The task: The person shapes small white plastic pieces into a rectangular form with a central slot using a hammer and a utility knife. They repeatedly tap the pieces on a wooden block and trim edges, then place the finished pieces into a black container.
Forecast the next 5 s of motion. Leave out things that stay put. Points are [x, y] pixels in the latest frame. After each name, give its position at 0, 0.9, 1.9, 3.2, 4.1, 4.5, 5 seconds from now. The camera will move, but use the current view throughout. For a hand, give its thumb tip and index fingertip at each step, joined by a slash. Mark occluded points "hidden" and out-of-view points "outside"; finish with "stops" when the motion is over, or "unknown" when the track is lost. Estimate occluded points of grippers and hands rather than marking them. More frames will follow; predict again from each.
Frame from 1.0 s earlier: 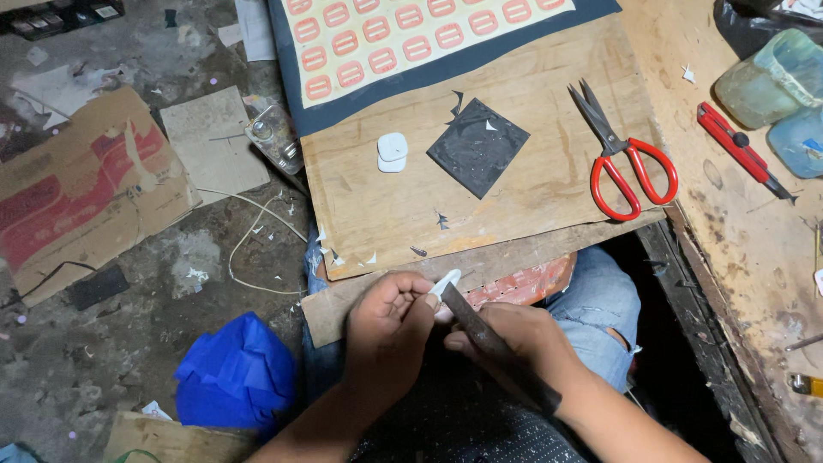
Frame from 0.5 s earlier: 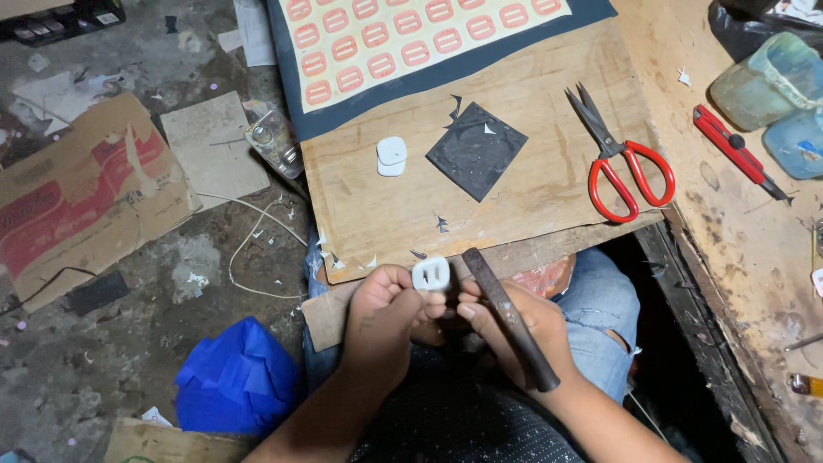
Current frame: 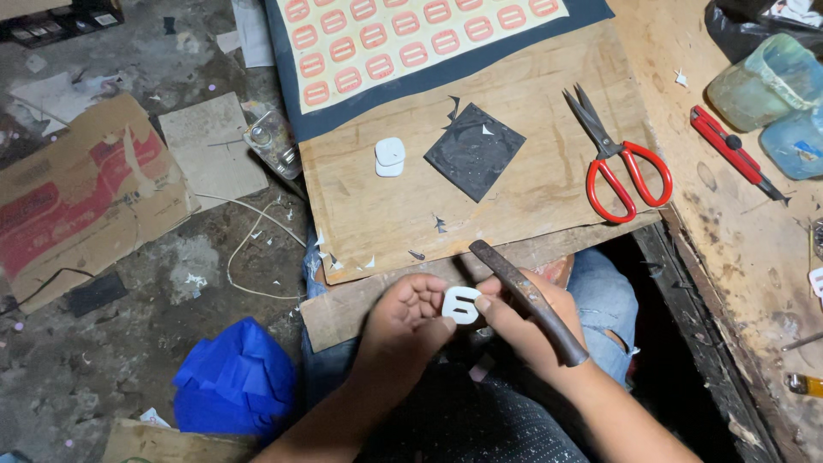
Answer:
white slotted plastic piece: [462, 305] [451, 281] [433, 269] [440, 274] [431, 278] stops
dark rusty metal chisel: [529, 302] [462, 333] [479, 345] [511, 292] [463, 287] [461, 282] [511, 283]
left hand: [452, 319]/[457, 296] [433, 303]/[435, 293] [423, 292]/[413, 272] [419, 292]/[422, 281] [416, 296]/[416, 274] [414, 295]/[415, 270] [429, 297]/[428, 263]
right hand: [482, 305]/[482, 295] [447, 343]/[454, 330] [444, 337]/[454, 327] [497, 308]/[502, 289] [461, 306]/[443, 279] [462, 299]/[440, 276] [489, 296]/[488, 274]

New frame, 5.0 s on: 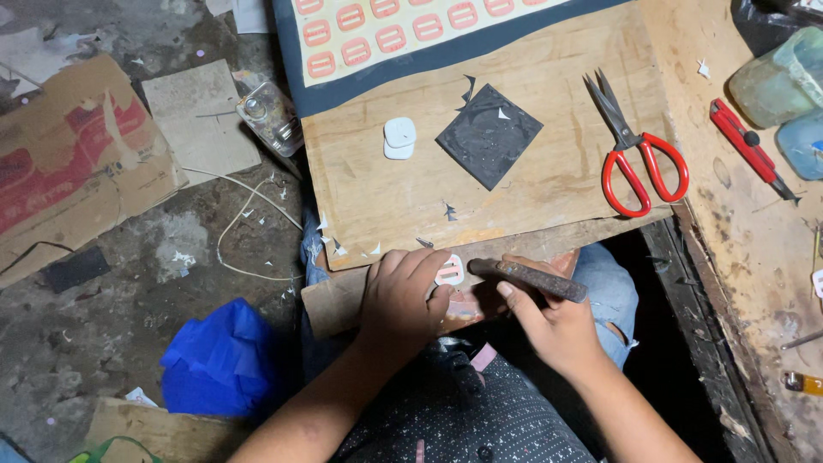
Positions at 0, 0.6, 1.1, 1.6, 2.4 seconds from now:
white slotted plastic piece: [449, 270] [457, 273] [459, 272] [456, 272] [464, 279]
dark rusty metal chisel: [529, 278] [524, 283] [526, 280] [531, 280] [514, 294]
left hand: [444, 290]/[445, 255] [458, 297]/[459, 275] [455, 292]/[460, 268] [457, 297]/[467, 273] [450, 296]/[454, 266]
right hand: [506, 290]/[505, 267] [503, 292]/[507, 261] [504, 290]/[507, 259] [507, 290]/[509, 262] [494, 307]/[492, 276]

